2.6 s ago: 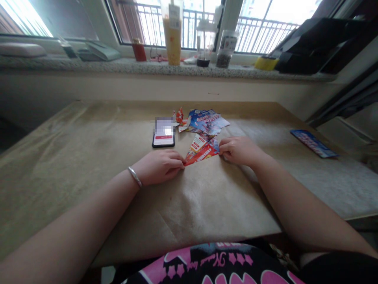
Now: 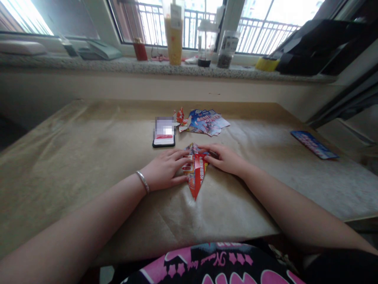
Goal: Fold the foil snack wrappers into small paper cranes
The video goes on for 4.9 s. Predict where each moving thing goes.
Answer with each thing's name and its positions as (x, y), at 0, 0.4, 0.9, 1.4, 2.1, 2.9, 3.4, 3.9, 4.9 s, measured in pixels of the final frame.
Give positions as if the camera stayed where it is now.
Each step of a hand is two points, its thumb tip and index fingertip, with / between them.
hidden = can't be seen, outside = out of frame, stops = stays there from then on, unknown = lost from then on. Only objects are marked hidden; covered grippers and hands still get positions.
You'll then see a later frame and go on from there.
red and blue printed folding paper: (196, 169) (197, 169) (200, 169) (198, 170) (196, 170) (191, 160) (191, 160) (191, 151) (191, 151)
left hand: (189, 178)/(193, 163) (191, 179)/(190, 164) (190, 178)/(190, 159) (188, 176)/(190, 152) (175, 171)/(178, 171) (169, 161)/(166, 163) (169, 160)/(169, 162) (168, 159)/(164, 162) (170, 156)/(164, 157)
right hand: (205, 158)/(196, 148) (211, 150)/(203, 150) (209, 161)/(206, 160) (205, 173)/(197, 159) (206, 171)/(197, 158) (210, 161)/(201, 160) (212, 161)/(204, 161) (212, 156)/(214, 159) (212, 156)/(215, 157)

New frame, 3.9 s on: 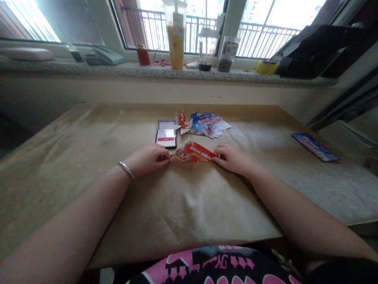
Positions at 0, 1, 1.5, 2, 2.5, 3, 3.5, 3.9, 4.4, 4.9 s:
left hand: (170, 160)/(166, 164) (172, 158)/(166, 159) (174, 156)/(172, 157) (173, 164)/(177, 167) (180, 170)/(184, 170) (179, 173)/(187, 171) (183, 178)/(181, 172) (187, 168)/(182, 171) (183, 163)/(176, 168) (181, 164)/(173, 168)
right hand: (213, 158)/(215, 161) (213, 158)/(216, 159) (215, 158)/(215, 157) (216, 167)/(212, 167) (210, 167)/(206, 168) (206, 170)/(200, 171) (206, 166)/(202, 169) (204, 167)/(200, 170) (206, 164)/(202, 164) (203, 165)/(198, 165)

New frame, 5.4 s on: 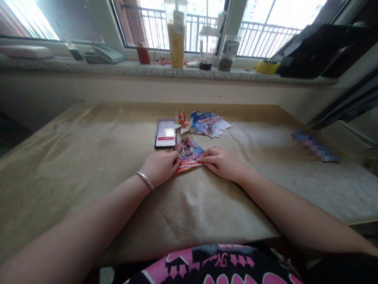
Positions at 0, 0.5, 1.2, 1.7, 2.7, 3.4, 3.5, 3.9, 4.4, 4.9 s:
left hand: (180, 161)/(174, 163) (180, 160)/(175, 159) (174, 164)/(181, 166) (175, 165)/(181, 166) (185, 168)/(183, 166) (189, 170)/(191, 166) (190, 170)/(191, 166) (190, 171)/(192, 166) (187, 174)/(191, 169) (184, 177)/(194, 169)

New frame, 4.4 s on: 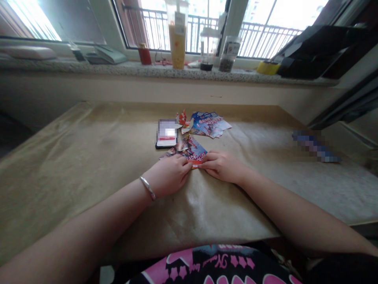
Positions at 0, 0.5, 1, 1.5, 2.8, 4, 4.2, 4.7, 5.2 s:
left hand: (188, 174)/(192, 168) (185, 176)/(194, 169) (184, 177)/(194, 171) (184, 177)/(194, 171) (184, 175)/(196, 169) (183, 172)/(193, 172) (182, 170)/(191, 174) (178, 171)/(185, 177) (169, 172)/(177, 180)
right hand: (205, 168)/(198, 169) (204, 170)/(198, 170) (209, 166)/(205, 169) (213, 164)/(210, 167) (219, 160)/(214, 162) (208, 166)/(202, 169) stops

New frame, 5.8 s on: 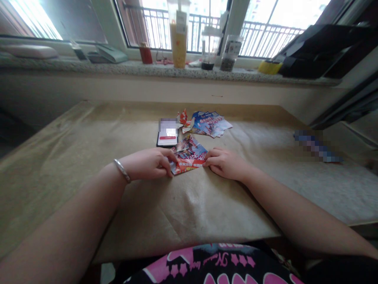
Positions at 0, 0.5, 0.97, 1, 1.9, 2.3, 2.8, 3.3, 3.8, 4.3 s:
red and blue printed folding paper: (190, 155) (193, 156) (201, 163) (202, 165) (205, 164) (201, 150) (198, 153) (198, 153) (201, 153) (203, 155)
left hand: (165, 170)/(171, 179) (181, 173)/(186, 157) (185, 175)/(193, 166) (186, 175)/(193, 167) (185, 170)/(193, 165) (187, 173)/(197, 166) (187, 174)/(191, 166) (181, 168)/(189, 165) (181, 167)/(192, 166) (182, 169)/(194, 168)
right hand: (211, 165)/(205, 168) (217, 160)/(214, 163) (214, 156)/(207, 151) (213, 156)/(206, 150) (218, 149)/(214, 151) (221, 147)/(217, 147) (219, 154)/(212, 156) (211, 161)/(208, 161) (214, 159)/(212, 163) (213, 154)/(220, 160)

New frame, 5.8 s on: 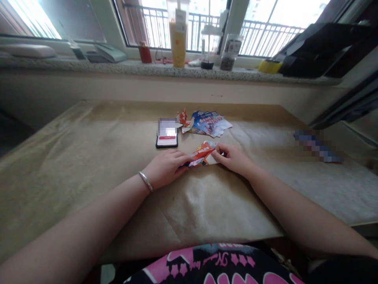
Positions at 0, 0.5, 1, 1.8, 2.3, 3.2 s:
left hand: (188, 167)/(193, 161) (186, 170)/(195, 171) (187, 169)/(197, 159) (188, 170)/(196, 165) stops
right hand: (212, 154)/(218, 159) (210, 156)/(218, 162) (212, 155)/(218, 160) (212, 154)/(217, 158) (214, 155)/(215, 155) (202, 159)/(203, 159)

